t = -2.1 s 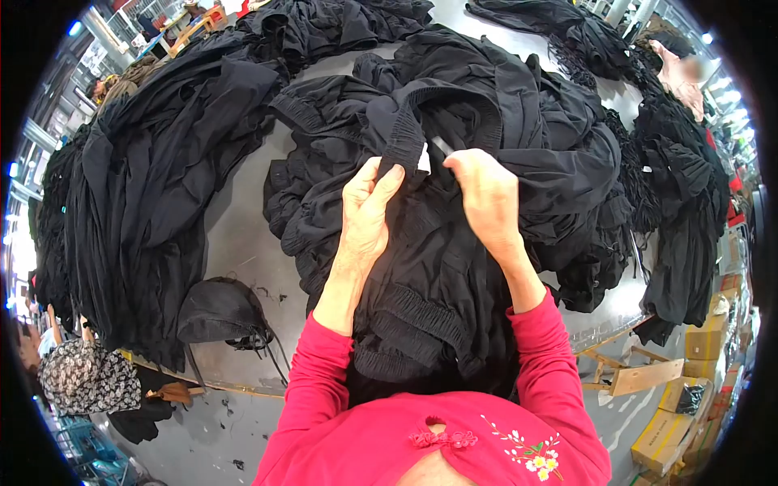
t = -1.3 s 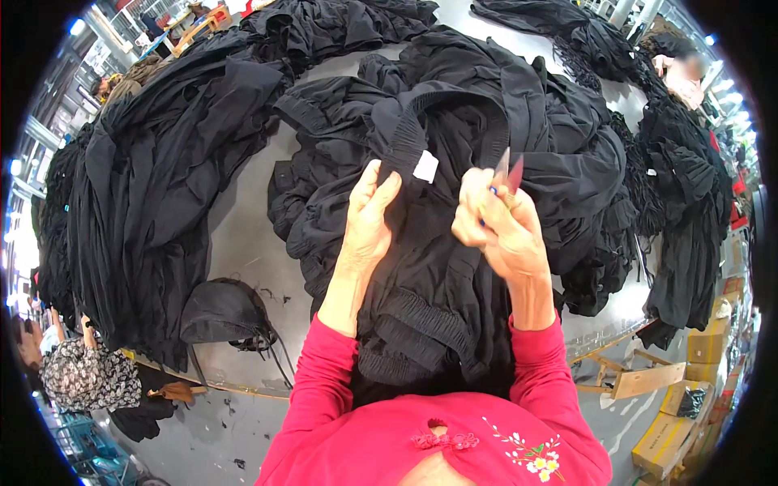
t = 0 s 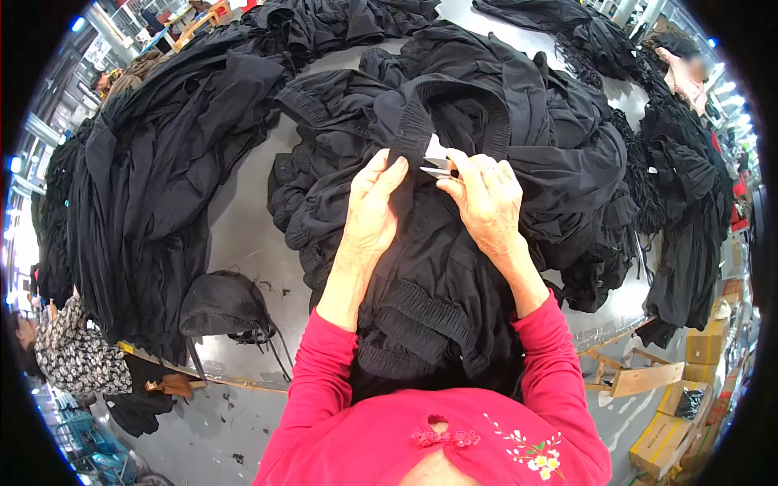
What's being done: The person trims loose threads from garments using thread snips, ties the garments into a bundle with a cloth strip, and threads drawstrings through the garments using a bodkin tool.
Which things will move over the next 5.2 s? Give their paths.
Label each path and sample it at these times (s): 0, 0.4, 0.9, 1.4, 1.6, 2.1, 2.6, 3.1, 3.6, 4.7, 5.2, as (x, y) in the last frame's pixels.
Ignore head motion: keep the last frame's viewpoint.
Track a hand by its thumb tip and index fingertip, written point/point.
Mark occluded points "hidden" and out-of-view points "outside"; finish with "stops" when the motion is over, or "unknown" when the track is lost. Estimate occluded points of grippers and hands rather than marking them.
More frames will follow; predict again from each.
thread snips: (442, 173) (473, 149) (508, 132) (503, 174) (511, 231) (515, 257) (548, 294) (542, 166) (568, 180) (622, 301) (622, 301)
black pants with white label: (429, 207) (433, 205) (432, 210) (430, 189) (373, 138) (368, 133) (368, 133) (368, 133) (368, 133) hidden hidden
bundle of black garments: (459, 249) (459, 249) (459, 249) (459, 249) (459, 249) (459, 249) (459, 249) (501, 185) (535, 194) (512, 196) (554, 184)
left hand: (405, 165)/(410, 147) (403, 167)/(408, 151) (410, 171)/(406, 155) (376, 158)/(371, 146) (292, 135)/(286, 127) (256, 183)/(251, 184) (414, 268)/(399, 264) (489, 242)/(466, 237) (529, 272)/(522, 243) (528, 326)/(514, 301) (615, 329)/(611, 310)
right hand: (441, 181)/(453, 152) (461, 161)/(470, 147) (484, 146)/(494, 172) (480, 178)/(500, 158) (490, 225)/(508, 204) (497, 260)/(513, 243) (534, 282)/(536, 280) (533, 165)/(553, 151) (560, 181)/(566, 170) (565, 212)/(553, 222) (597, 154)/(577, 145)

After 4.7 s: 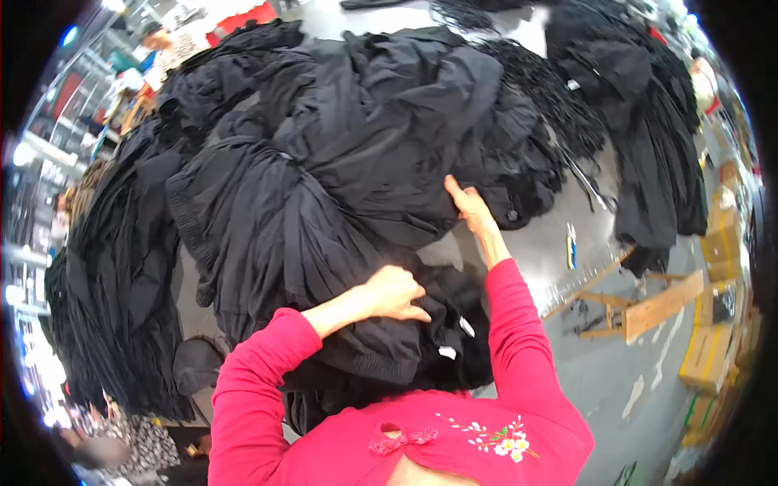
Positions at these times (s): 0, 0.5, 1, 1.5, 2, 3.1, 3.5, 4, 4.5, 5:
bundle of black garments: (340, 200) (314, 192) (187, 295) (218, 261) (234, 263) (270, 193) (286, 198) (296, 198) (262, 217) (276, 222)
gray cloth strip: (286, 156) (253, 175) (213, 202) (216, 212) (219, 219) (276, 173) (311, 165) (250, 184) (250, 186) (270, 166)
left hand: (426, 319)/(405, 296) (439, 328)/(418, 307) (170, 444)/(180, 422) (196, 353)/(190, 335) (192, 311)/(189, 294) (347, 297)/(319, 279) (296, 199)/(282, 168) (221, 126)/(237, 147) (158, 181)/(185, 203) (232, 192)/(222, 184)
right hand: (445, 178)/(450, 191) (451, 99)/(430, 100) (164, 47)/(167, 29) (172, 225)/(154, 199) (289, 284)/(275, 266) outside (363, 153)/(377, 110) (405, 259)/(404, 256) (284, 174)/(281, 169) (242, 135)/(242, 147)

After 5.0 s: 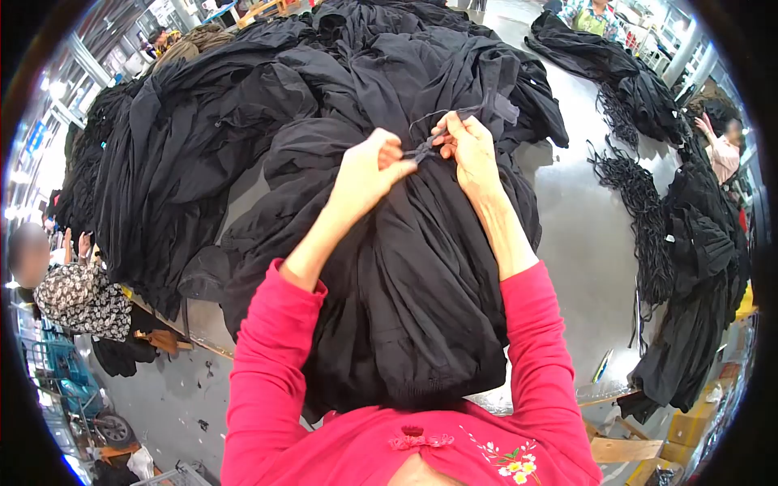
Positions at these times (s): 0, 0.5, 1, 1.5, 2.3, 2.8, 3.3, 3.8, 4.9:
left hand: (407, 156)/(398, 139) (417, 172)/(411, 164) (419, 186)/(415, 177) (407, 164)/(406, 152) (411, 168)/(406, 151) (420, 164)/(413, 149) (417, 169)/(409, 149) (413, 165)/(413, 161) (419, 162)/(411, 151)
right hand: (450, 113)/(439, 122) (478, 125)/(476, 134) (432, 156)/(429, 146) (432, 155)/(433, 151) (432, 159)/(433, 152) (439, 154)/(442, 145) (429, 150)/(423, 142) (432, 146)/(430, 149) (430, 148)/(434, 146)

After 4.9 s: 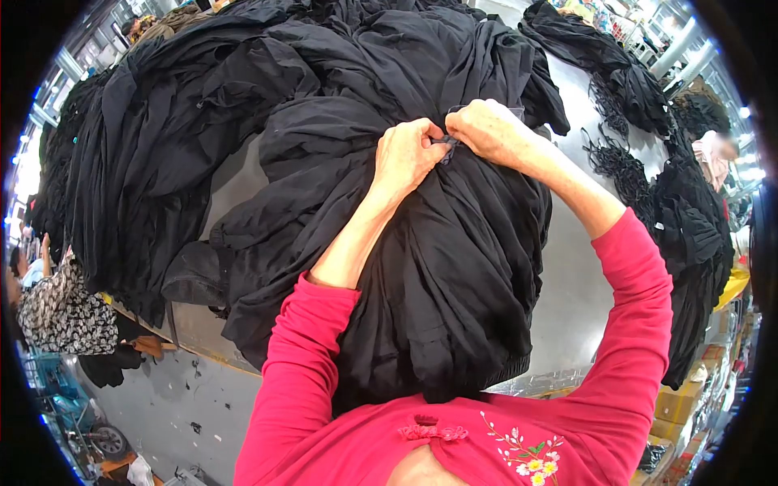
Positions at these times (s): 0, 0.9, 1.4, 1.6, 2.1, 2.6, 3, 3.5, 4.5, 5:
gray cloth strip: (446, 142) (446, 146) (452, 135) (453, 136) (455, 116) (452, 140) (451, 141) (451, 150) (451, 155) (459, 168)
left hand: (446, 148)/(434, 136) (436, 146)/(434, 135) (440, 147)/(433, 137) (445, 144)/(439, 134) (443, 142)/(443, 133) (442, 142)/(447, 138) (441, 147)/(442, 136) (417, 215)/(417, 228) (436, 155)/(432, 133) (437, 167)/(438, 152)
right hand: (457, 133)/(460, 132) (456, 137)/(460, 134) (471, 136)/(473, 131) (467, 142)/(469, 132) (461, 134)/(463, 131) (460, 133)/(461, 128) (457, 128)/(457, 128) (462, 133)/(459, 130) (477, 113)/(467, 127) (519, 154)/(505, 161)

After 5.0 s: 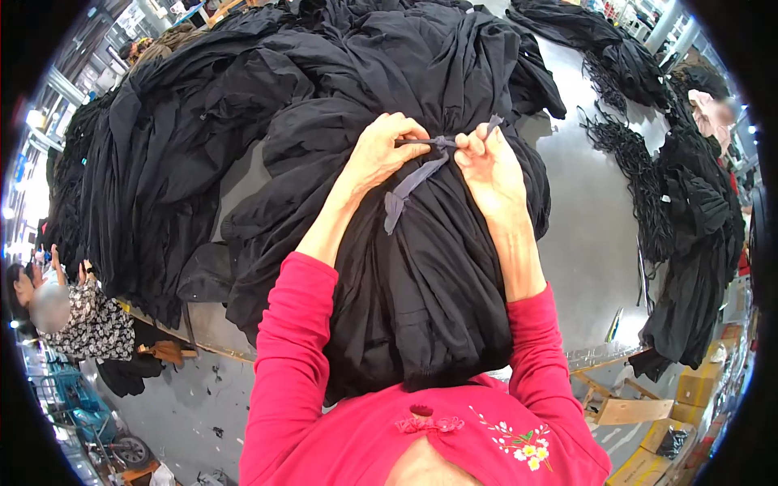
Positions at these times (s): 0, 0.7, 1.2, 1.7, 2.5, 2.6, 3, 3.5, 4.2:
bundle of black garments: (413, 194) (413, 194) (406, 193) (399, 190) (400, 182) stops
gray cloth strip: (440, 146) (433, 148) (441, 143) (434, 133) (439, 126) (434, 124) (431, 126) (444, 125) (429, 127)
left hand: (422, 149)/(422, 135) (426, 136)/(422, 135) (430, 133)/(422, 133) (430, 131)/(423, 138) (428, 132)/(425, 132) (426, 130)/(421, 128) (429, 132)/(422, 134) (425, 131)/(422, 133) (422, 135)/(420, 134)
right hand: (494, 125)/(482, 133) (439, 138)/(450, 134) (455, 133)/(462, 133) (433, 133)/(449, 139) (483, 125)/(484, 112) (444, 118)/(445, 111) (434, 126)/(440, 122) (462, 122)/(465, 119) (438, 122)/(444, 121)

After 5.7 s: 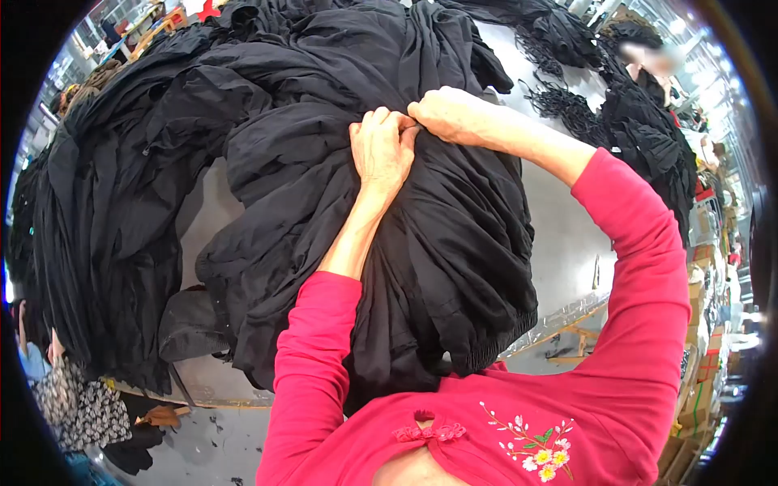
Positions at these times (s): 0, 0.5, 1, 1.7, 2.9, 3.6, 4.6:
gray cloth strip: (412, 122) (424, 125) (418, 123) (421, 117) (430, 120) stops
left hand: (414, 130)/(407, 126) (416, 131)/(409, 128) (416, 131)/(412, 127) (421, 127)/(417, 120) (425, 124)/(426, 117) (425, 134)/(425, 125) (403, 205)/(405, 216)
right hand: (425, 122)/(428, 116) (431, 125)/(436, 123) (427, 125)/(431, 119) (428, 115)/(429, 109) (435, 106)/(434, 109) (441, 117)/(435, 114) (468, 57)/(459, 64)

